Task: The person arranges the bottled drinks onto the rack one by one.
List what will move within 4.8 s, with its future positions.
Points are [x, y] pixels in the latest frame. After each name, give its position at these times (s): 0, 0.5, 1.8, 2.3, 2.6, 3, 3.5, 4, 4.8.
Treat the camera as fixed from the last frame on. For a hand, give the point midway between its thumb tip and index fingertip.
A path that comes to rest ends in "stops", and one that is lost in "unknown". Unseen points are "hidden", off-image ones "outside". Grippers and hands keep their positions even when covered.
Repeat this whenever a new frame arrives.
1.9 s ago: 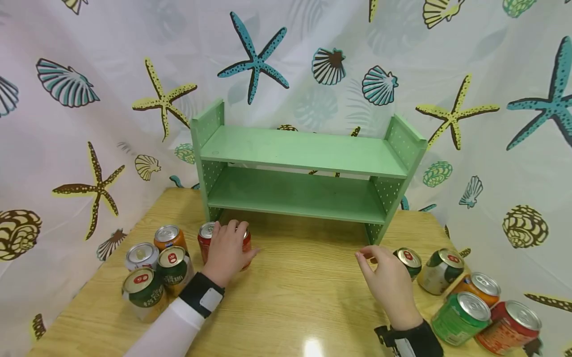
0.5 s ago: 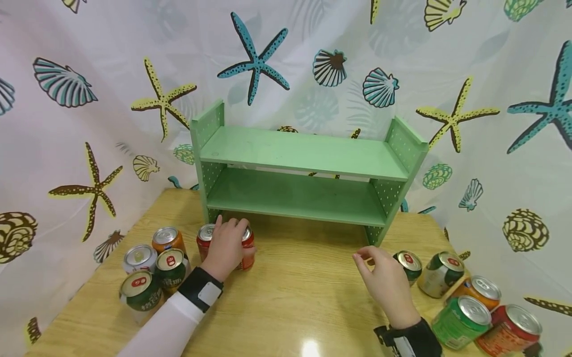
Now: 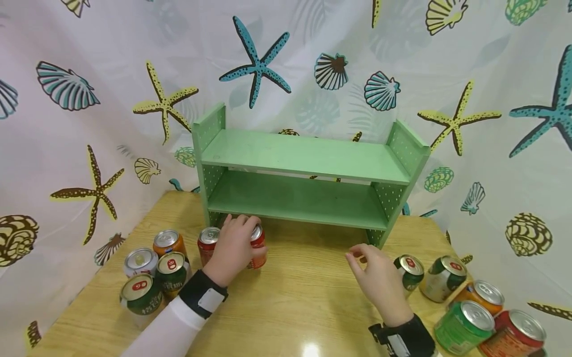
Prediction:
red soda can: [256, 247] [262, 250] [290, 260] [298, 259] [301, 259] [302, 259] [301, 258] [302, 257] [309, 253]
left hand: [266, 235] [273, 238] [301, 249] [307, 250] [311, 251] [311, 252] [314, 248] [312, 243] [302, 244]
right hand: [346, 251] [333, 247] [298, 255] [292, 256] [293, 257] [294, 257] [294, 257] [295, 257] [305, 254]

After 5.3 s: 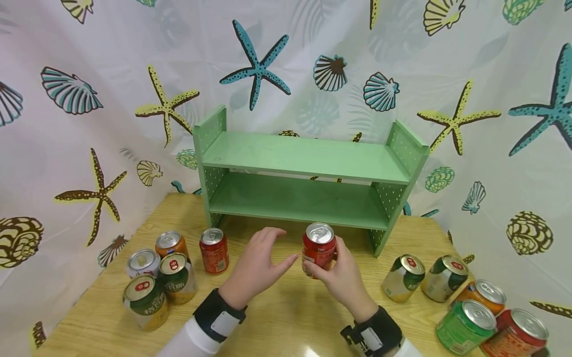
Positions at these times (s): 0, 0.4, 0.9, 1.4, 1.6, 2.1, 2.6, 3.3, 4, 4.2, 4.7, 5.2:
red soda can: [318, 249] [325, 244] [336, 233] [349, 222] [352, 215] [365, 188] [380, 169] [388, 152] [388, 144] stops
left hand: [293, 242] [287, 245] [285, 249] [286, 253] [287, 254] [287, 257] [286, 257] [284, 259] [284, 262] stops
right hand: [313, 246] [321, 240] [330, 230] [342, 219] [346, 212] [359, 186] [372, 165] [380, 149] [383, 141] stops

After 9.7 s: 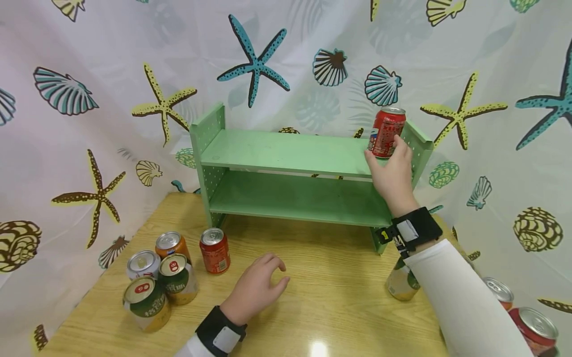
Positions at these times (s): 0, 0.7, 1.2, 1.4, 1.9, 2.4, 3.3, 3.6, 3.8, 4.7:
left hand: [289, 271] [288, 269] [286, 269] [284, 267] [271, 255] [256, 244] [234, 223] [230, 222] [229, 222] [229, 232]
right hand: [380, 144] [359, 182] [355, 204] [353, 211] [345, 228] [341, 243] [338, 254] stops

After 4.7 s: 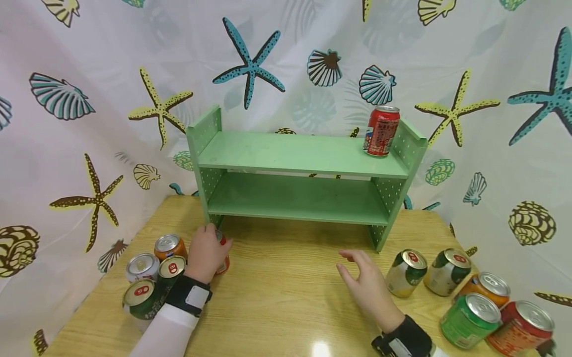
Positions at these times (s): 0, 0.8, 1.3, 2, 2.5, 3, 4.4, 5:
red soda can: [218, 253] [222, 253] [230, 251] [240, 250] [254, 255] [270, 257] [289, 261] [293, 262]
left hand: [228, 233] [231, 235] [238, 235] [250, 234] [264, 238] [280, 242] [298, 248] [302, 248]
right hand: [337, 256] [338, 255] [338, 255] [329, 252] [309, 256] [297, 257] [285, 257] [287, 255]

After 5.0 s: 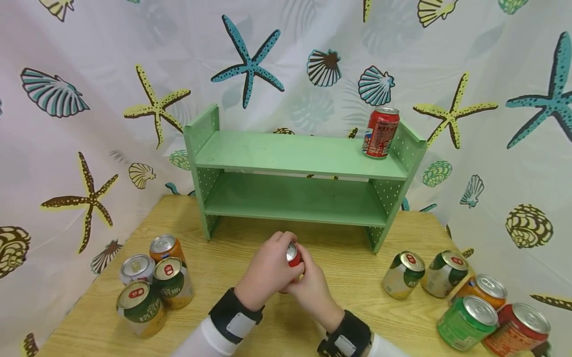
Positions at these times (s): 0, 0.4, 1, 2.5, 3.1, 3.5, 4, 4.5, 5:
red soda can: [292, 265] [292, 265] [291, 266] [312, 249] [322, 237] [330, 224] [337, 207] [344, 195] [350, 184]
left hand: [300, 250] [300, 250] [302, 252] [281, 255] [278, 257] [278, 261] [280, 264] [281, 267] [283, 270]
right hand: [285, 257] [285, 258] [286, 258] [308, 237] [318, 227] [326, 213] [333, 195] [338, 184] [346, 174]

